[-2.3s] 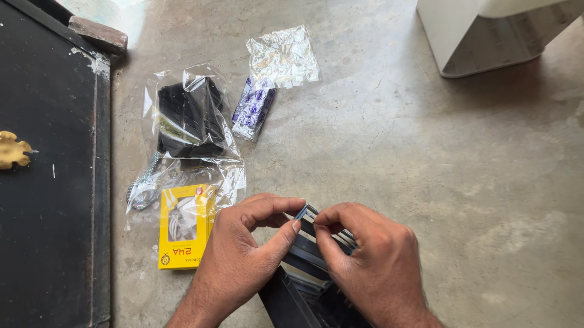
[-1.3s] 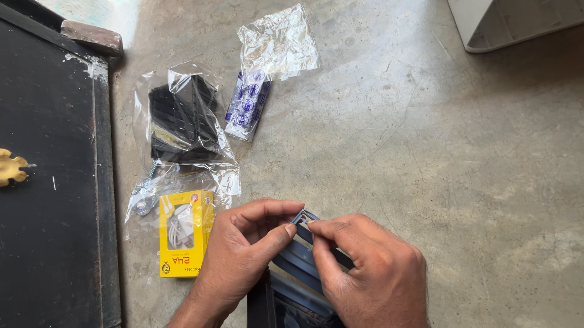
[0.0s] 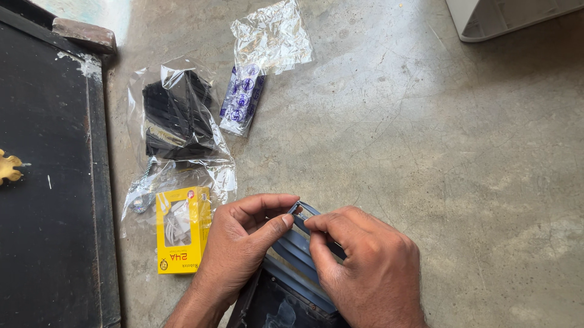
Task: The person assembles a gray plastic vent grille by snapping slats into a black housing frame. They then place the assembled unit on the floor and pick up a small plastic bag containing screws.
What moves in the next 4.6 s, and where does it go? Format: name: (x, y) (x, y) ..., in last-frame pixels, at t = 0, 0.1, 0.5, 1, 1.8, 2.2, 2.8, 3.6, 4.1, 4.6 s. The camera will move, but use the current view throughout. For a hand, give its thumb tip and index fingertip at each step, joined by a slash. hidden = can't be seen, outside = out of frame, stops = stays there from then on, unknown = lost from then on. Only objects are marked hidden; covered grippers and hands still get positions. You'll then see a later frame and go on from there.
gray vent grille with black housing: (287, 278) (288, 278) (303, 279) (301, 280) (296, 282) (297, 280) (297, 282) (306, 276) (303, 281) (304, 284)
dark gray plastic slat: (324, 241) (325, 240) (340, 227) (361, 222) (357, 229) (346, 236) (324, 244) (335, 243) (335, 246) (335, 251)
left hand: (291, 219)/(295, 202) (290, 221)/(294, 203) (291, 216)/(295, 201) (290, 218)/(294, 204) (286, 217)/(291, 202) (288, 218)/(294, 202) (292, 222)/(300, 205) (306, 222)/(313, 206) (308, 223)/(315, 207) (311, 226)/(319, 215)
right hand: (312, 238)/(315, 232) (314, 238)/(318, 232) (341, 221)/(338, 196) (373, 213)/(372, 200) (369, 224)/(369, 213) (356, 233)/(354, 228) (325, 237)/(319, 227) (321, 231)/(323, 226) (329, 241)/(334, 232) (328, 239)/(336, 233)

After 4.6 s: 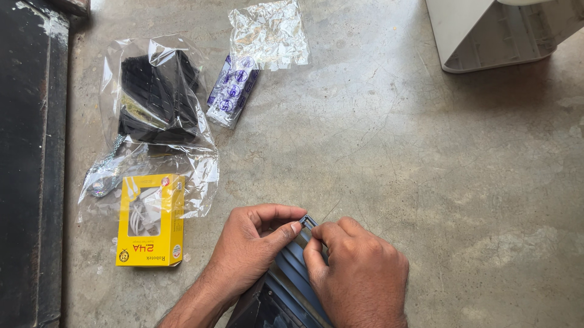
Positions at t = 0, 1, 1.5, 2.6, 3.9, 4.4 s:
gray vent grille with black housing: (285, 287) (280, 289) (282, 289) (284, 289) (293, 282) (287, 268)
dark gray plastic slat: (319, 254) (317, 256) (318, 257) (318, 256) (320, 255) (319, 236)
left hand: (298, 228)/(304, 217) (295, 227)/(302, 218) (294, 228)/(303, 220) (293, 227)/(302, 220) (297, 227)/(297, 215) (277, 209)/(287, 191)
right hand: (313, 242)/(321, 236) (311, 249)/(318, 245) (313, 245)/(318, 243) (307, 243)/(316, 238) (318, 248)/(330, 236) (332, 243)/(338, 228)

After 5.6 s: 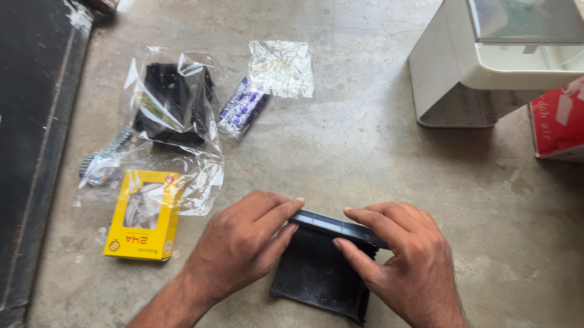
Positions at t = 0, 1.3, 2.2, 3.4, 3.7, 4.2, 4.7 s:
gray vent grille with black housing: (325, 260) (323, 260) (350, 263) (368, 280) (373, 265) (380, 232) (395, 191)
left hand: (291, 233)/(297, 202) (287, 230)/(293, 209) (302, 254)/(298, 236) (307, 243)/(313, 219) (305, 246)/(325, 226) (305, 254)/(319, 228) (307, 255)/(319, 230)
right hand: (341, 245)/(351, 216) (374, 247)/(385, 236) (382, 232)/(392, 218) (387, 238)/(387, 228) outside/(405, 303) (409, 267)/(417, 260) (429, 210)/(434, 202)

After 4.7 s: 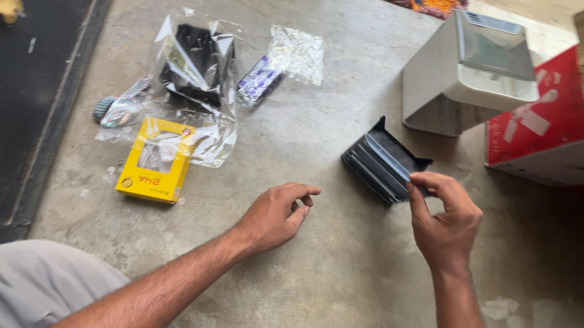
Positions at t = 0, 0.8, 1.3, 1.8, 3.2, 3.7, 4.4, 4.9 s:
gray vent grille with black housing: (385, 164) (398, 156) (403, 167) (413, 168) (415, 164) stops
left hand: (304, 210)/(315, 192) (304, 214)/(314, 199) (305, 215)/(316, 198) (307, 216)/(317, 199) (310, 219)/(318, 203) (311, 220)/(319, 203) (348, 134)/(348, 127) (402, 124)/(408, 119)
right hand: (408, 181)/(413, 175) (421, 182)/(431, 170) (450, 175)/(452, 168) (466, 173)/(464, 166) stops

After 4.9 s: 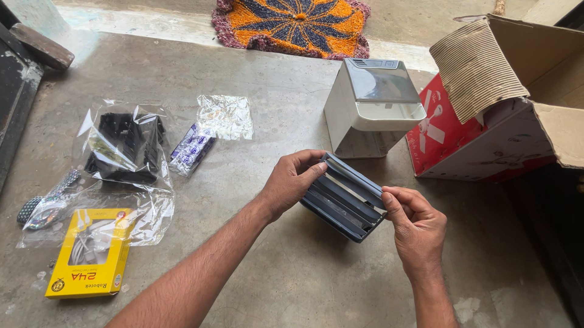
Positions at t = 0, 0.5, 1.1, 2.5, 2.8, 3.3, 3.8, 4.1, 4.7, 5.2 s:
gray vent grille with black housing: (342, 197) (341, 198) (279, 249) (265, 219) (262, 223) (264, 243) (252, 319) outside outside outside
left hand: (322, 165)/(329, 158) (321, 168)/(327, 155) (243, 219)/(251, 204) (245, 234)/(242, 247) (255, 237)/(246, 255) (251, 247)/(240, 251) (230, 307)/(219, 306) outside stops
right hand: (386, 196)/(385, 189) (384, 198)/(389, 187) (320, 227)/(326, 204) (275, 261)/(275, 238) (257, 283)/(264, 243) (232, 303)/(243, 260) outside outside outside outside

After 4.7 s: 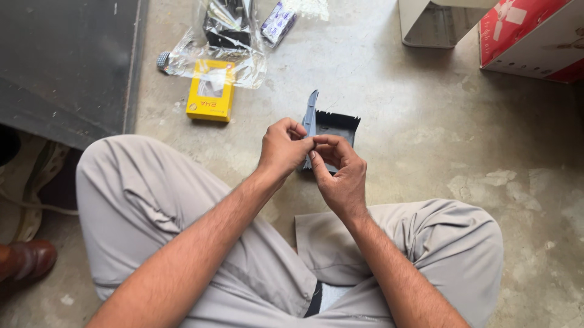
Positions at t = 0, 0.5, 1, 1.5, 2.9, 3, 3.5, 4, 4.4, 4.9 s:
gray vent grille with black housing: (328, 135) (330, 128) (330, 129) (331, 128) (332, 121) (333, 121) (334, 122) (346, 126) (355, 120) (355, 121)
left hand: (310, 141)/(304, 136) (312, 134)/(307, 133) (312, 137)/(306, 134) (309, 137)/(306, 132) (310, 154)/(304, 130) (308, 153)/(304, 127) (308, 153)/(304, 128) (309, 132)/(308, 119) (309, 109)/(308, 101) (307, 105)/(305, 98)
right hand: (314, 152)/(316, 140) (317, 148)/(323, 134) (317, 146)/(322, 136) (316, 141)/(320, 132) (313, 138)/(315, 135) (312, 137)/(314, 134) (312, 136)/(314, 135) (320, 124)/(324, 124) (322, 109)/(326, 111) (323, 103)/(326, 106)

